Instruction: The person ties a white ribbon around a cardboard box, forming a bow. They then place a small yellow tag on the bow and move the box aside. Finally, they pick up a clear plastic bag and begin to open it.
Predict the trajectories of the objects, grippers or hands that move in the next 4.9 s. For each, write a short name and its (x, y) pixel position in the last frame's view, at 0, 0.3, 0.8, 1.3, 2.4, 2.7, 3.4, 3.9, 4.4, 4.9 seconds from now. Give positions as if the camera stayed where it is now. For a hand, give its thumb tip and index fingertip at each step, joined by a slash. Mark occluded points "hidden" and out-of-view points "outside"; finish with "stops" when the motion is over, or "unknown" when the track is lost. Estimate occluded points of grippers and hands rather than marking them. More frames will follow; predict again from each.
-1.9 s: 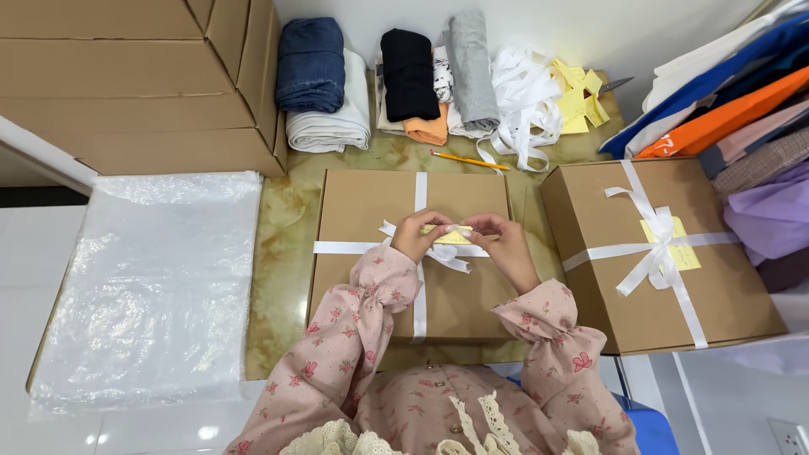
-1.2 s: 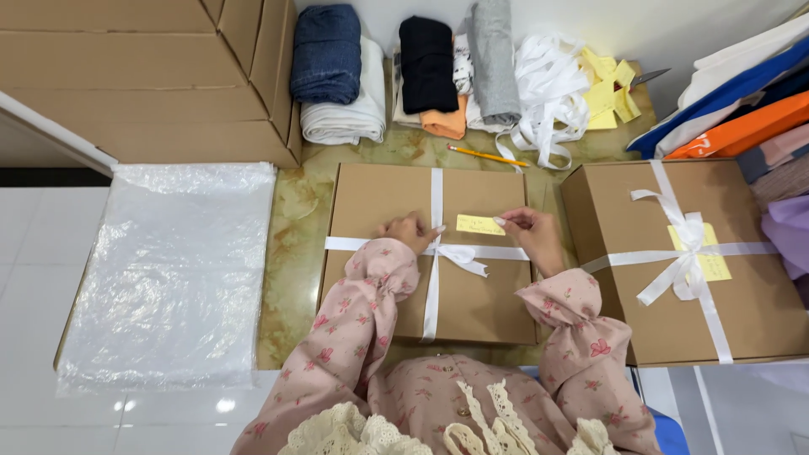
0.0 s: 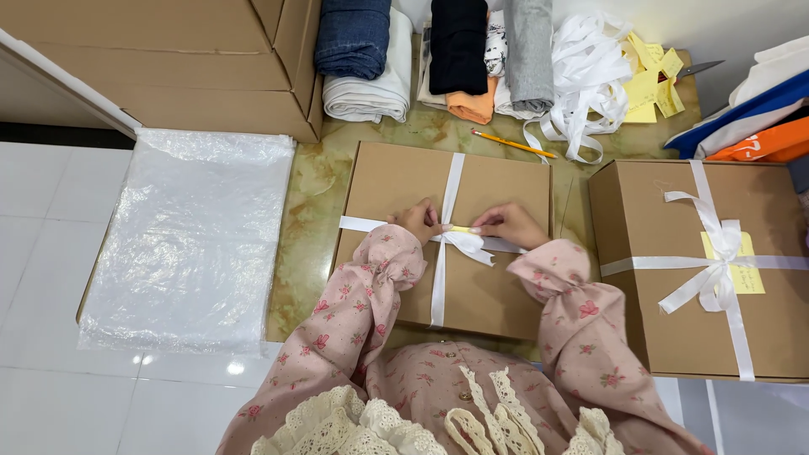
small yellow paper tag: (461, 229) (459, 231) (454, 233) (457, 229) (454, 223) (452, 222) (442, 207) stops
left hand: (445, 229)/(434, 222) (431, 228)/(428, 225) (430, 233)/(429, 229) (437, 229)/(434, 221) (448, 244)/(456, 238) (445, 244)/(454, 238) (405, 211)/(410, 206) (375, 206)/(359, 175) (371, 209)/(342, 184) (373, 206)/(347, 190)
right hand: (476, 232)/(471, 224) (470, 234)/(467, 226) (469, 235)/(467, 228) (469, 221)/(468, 215) (470, 220)/(475, 212) (462, 220)/(475, 211) (501, 218)/(520, 211) (521, 239)/(551, 226) (518, 238)/(557, 221) (517, 236)/(554, 219)

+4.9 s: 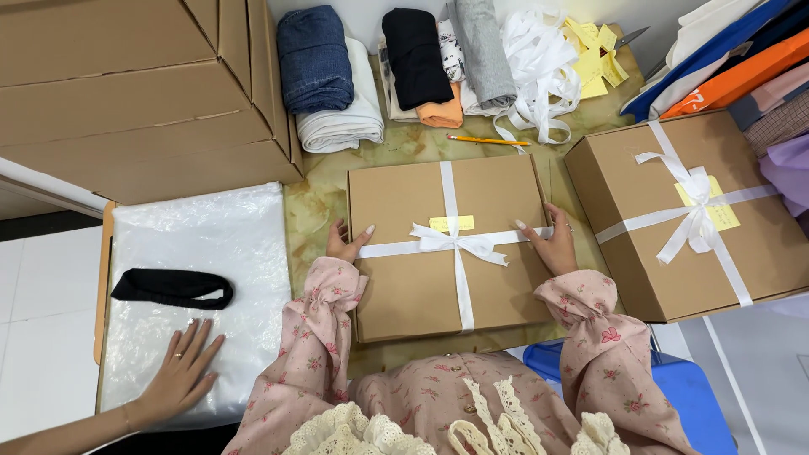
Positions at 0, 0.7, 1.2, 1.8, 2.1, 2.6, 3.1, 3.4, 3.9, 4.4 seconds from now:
brown cardboard box with white ribbon bow: (455, 244) (455, 240) (469, 228) (608, 211) (686, 195) (723, 189) (737, 188) (741, 189) stops
left hand: (374, 228)/(342, 218) (375, 222)/(353, 234) (379, 193)/(380, 193) (449, 151)/(463, 167) (525, 137)/(522, 149) (630, 168)/(583, 172) (676, 161)/(610, 169) (668, 161)/(606, 168) (652, 163)/(594, 162) (652, 170)/(596, 167)
right hand: (518, 226)/(547, 202) (524, 216)/(550, 219) (563, 210)/(552, 224) (746, 279)/(717, 275) outside/(781, 266) outside/(772, 279) outside/(763, 277) outside/(766, 281) outside/(784, 277) (798, 267)/outside

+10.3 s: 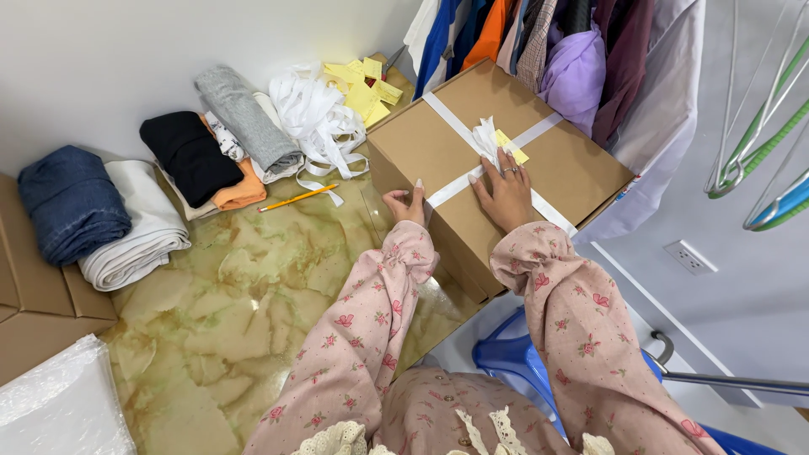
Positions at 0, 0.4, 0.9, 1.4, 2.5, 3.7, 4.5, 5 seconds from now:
left hand: (421, 183)/(402, 192) (423, 181)/(402, 187) (419, 192)/(403, 190) (319, 234)/(319, 223) (152, 301)/(161, 291) (130, 361)/(124, 362) (111, 381)/(106, 390) (52, 427)/(39, 433)
right hand: (474, 178)/(482, 159) (476, 182)/(482, 162) (472, 187)/(471, 170) (358, 214)/(349, 205) (241, 246)/(239, 241) (212, 300)/(212, 292) (124, 352)/(128, 345) (111, 357)/(95, 358)

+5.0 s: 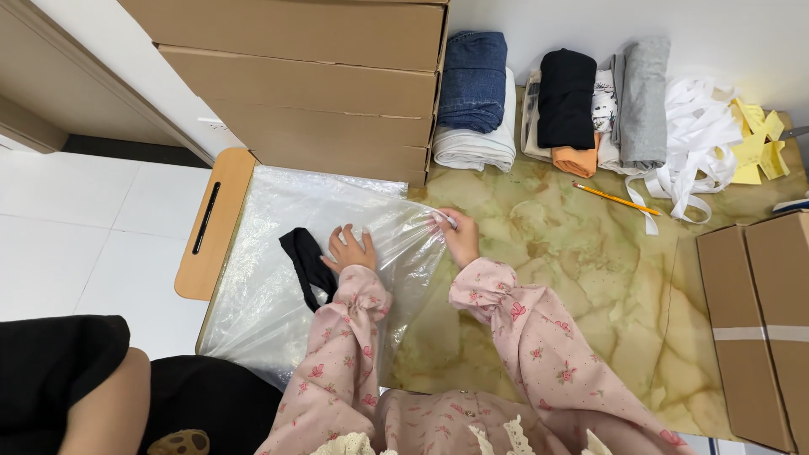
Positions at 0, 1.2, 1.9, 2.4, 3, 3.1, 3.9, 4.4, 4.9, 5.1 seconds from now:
clear plastic zip bag: (339, 276) (475, 273) (471, 273) (448, 235) (437, 239) (438, 243) (438, 259) stops
left hand: (363, 231)/(351, 227) (429, 249)/(408, 224) (424, 238)/(413, 219) (451, 219)/(462, 174) (506, 290)/(515, 266) (506, 274)/(510, 270) (491, 276)/(493, 282) (500, 279)/(500, 287) (506, 277)/(504, 285) (508, 276)/(506, 282)
right hand: (434, 219)/(426, 212) (593, 259)/(598, 249) (555, 268)/(555, 254) (539, 261)/(539, 257) (520, 257)/(518, 246) (522, 260)/(519, 251) (496, 275)/(497, 276) (503, 276)/(504, 276) (509, 273)/(509, 275) (512, 271)/(511, 273)

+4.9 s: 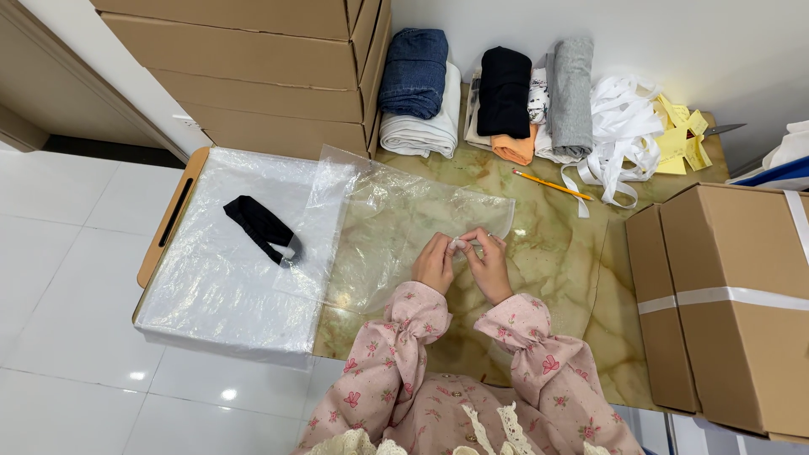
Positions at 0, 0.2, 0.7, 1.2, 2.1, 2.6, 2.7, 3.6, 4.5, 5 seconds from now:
clear plastic zip bag: (397, 227) (397, 228) (399, 227) (392, 228) (379, 248) (389, 249) (393, 249) (415, 241) (422, 243) (426, 251)
left hand: (454, 244)/(453, 252) (457, 244)/(455, 251) (448, 243)/(448, 250) (413, 239)/(417, 246) (387, 246)/(404, 254) (448, 242)/(447, 252) (450, 244)/(449, 254) (414, 250)/(417, 258) (421, 240)/(415, 251) (442, 229)/(438, 242)
right hand: (456, 240)/(457, 242) (460, 239)/(460, 241) (452, 240)/(455, 242) (452, 235)/(454, 236) (456, 218)/(448, 227) (454, 239)/(445, 245) (456, 241)/(446, 249) (514, 253)/(518, 232) (505, 254)/(509, 214) (495, 252)/(497, 219)

